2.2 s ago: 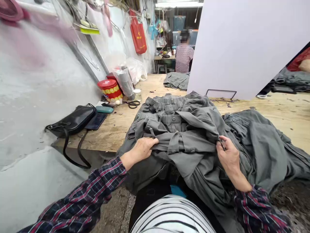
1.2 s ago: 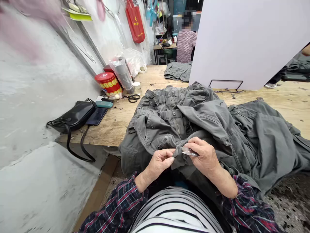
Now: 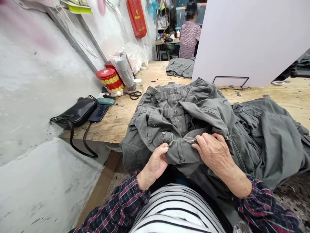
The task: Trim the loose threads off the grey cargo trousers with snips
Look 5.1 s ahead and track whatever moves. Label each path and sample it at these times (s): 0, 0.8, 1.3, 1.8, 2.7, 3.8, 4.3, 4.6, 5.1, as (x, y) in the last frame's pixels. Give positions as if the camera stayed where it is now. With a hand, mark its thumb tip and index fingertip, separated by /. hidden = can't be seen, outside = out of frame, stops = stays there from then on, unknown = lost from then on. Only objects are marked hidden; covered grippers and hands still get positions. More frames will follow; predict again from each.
small metal thread snips: (194, 141) (189, 144) (186, 146) (189, 144) (187, 149) (192, 161) (193, 159) (193, 158) (183, 149)
left hand: (169, 149)/(167, 149) (174, 151)/(179, 147) (173, 152)/(180, 147) (172, 150)/(178, 146) (175, 152)/(181, 145) (186, 152)/(183, 155) (186, 153)/(183, 153) (187, 154)/(184, 154) (164, 136)/(163, 135)
right hand: (194, 145)/(198, 145) (193, 148)/(196, 147) (190, 148)/(193, 148) (193, 147)/(194, 145) (190, 154)/(195, 157) (194, 155)/(188, 154) (209, 161)/(206, 167) (197, 162)/(197, 169) (193, 159)/(199, 169)

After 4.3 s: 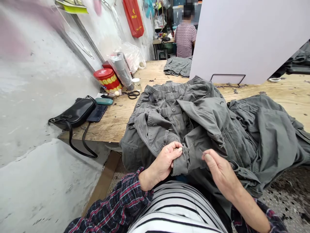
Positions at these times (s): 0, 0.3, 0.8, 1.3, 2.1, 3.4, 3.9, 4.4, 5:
grey cargo trousers: (199, 129) (198, 130) (194, 127) (191, 124) (190, 122) (190, 121) (190, 124) stops
small metal thread snips: (191, 154) (191, 153) (181, 144) (171, 136) (177, 129) (177, 134) (173, 139) (176, 148) (182, 152)
left hand: (184, 148)/(181, 149) (185, 149)/(182, 149) (162, 133)/(162, 132) (167, 135)/(163, 123) (164, 138)/(166, 129) (170, 138)/(170, 137) (162, 144)/(167, 134) (143, 135)/(139, 128) (151, 146)/(151, 144)
right hand: (206, 155)/(204, 161) (195, 157)/(195, 163) (191, 154)/(197, 163) (173, 138)/(177, 144) (166, 131)/(171, 136) (177, 135)/(181, 137) (174, 142)/(178, 147) (175, 152)/(181, 154) (180, 155)/(181, 153)

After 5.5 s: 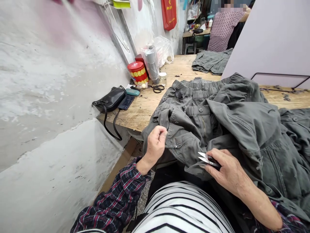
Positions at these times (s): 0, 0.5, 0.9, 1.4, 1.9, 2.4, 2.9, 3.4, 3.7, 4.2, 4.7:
grey cargo trousers: (224, 132) (223, 132) (221, 129) (221, 126) (225, 129) (224, 125) (220, 127) (213, 126) (210, 125) (225, 140) (230, 142)
small metal thread snips: (208, 160) (212, 169) (184, 149) (221, 139) (218, 145) (227, 139) (210, 144) (183, 136) (169, 136) (248, 152) (227, 175)
left hand: (167, 133)/(168, 136) (180, 150)/(182, 146) (184, 153)/(183, 148) (183, 154)/(183, 146) (183, 154)/(184, 145) (182, 154)/(182, 147) (181, 154)/(182, 145) (167, 138)/(168, 136) (167, 140)/(168, 137) (171, 160)/(169, 162) (203, 180)/(207, 184)
right hand: (207, 163)/(207, 161) (206, 168)/(204, 167) (189, 145)/(185, 148) (210, 138)/(214, 140) (208, 149)/(209, 143) (215, 137)/(214, 140) (202, 146)/(203, 144) (185, 137)/(189, 137) (171, 136)/(177, 139) (239, 154)/(236, 157) (213, 174)/(213, 167)

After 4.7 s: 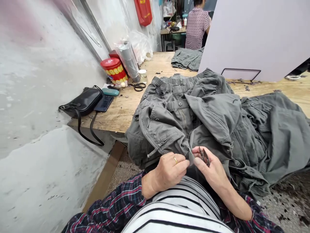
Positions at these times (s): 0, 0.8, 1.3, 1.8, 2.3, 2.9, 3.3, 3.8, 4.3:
small metal thread snips: (204, 157) (204, 151) (205, 149) (194, 144) (196, 143) (190, 162) (219, 164) (217, 163) (223, 148)
left hand: (185, 165)/(188, 168) (188, 151)/(189, 150) (192, 148)/(189, 146) (194, 146)/(189, 146) (195, 146)/(191, 144) (197, 130)/(191, 128) (202, 141)/(198, 133) (189, 124)/(183, 130) (196, 144)/(199, 132)
right hand: (192, 158)/(193, 152) (194, 151)/(193, 143) (197, 147)/(198, 144) (197, 146)/(201, 150) (200, 142)/(205, 148) (197, 153)/(190, 155) (211, 152)/(209, 153) (217, 150)/(210, 150) (210, 142)/(211, 142)

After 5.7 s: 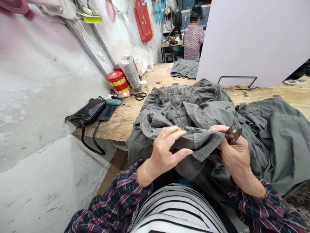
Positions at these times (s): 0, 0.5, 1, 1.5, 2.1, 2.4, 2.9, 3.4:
small metal thread snips: (233, 135) (206, 144) (207, 133) (195, 145) (165, 167) (207, 155) (219, 148) (222, 149)
left hand: (191, 151)/(189, 143) (186, 134)/(180, 140) (188, 139)/(188, 142) (187, 136)/(186, 139) (180, 134)/(179, 134) (163, 139)/(163, 136) (152, 162)/(170, 144) (174, 178)/(171, 177)
right hand: (214, 134)/(211, 132) (197, 140)/(202, 130) (198, 135)/(201, 132) (195, 147)/(203, 154) (174, 162)/(169, 166) (209, 149)/(210, 138) (217, 145)/(212, 141) (222, 148)/(216, 143)

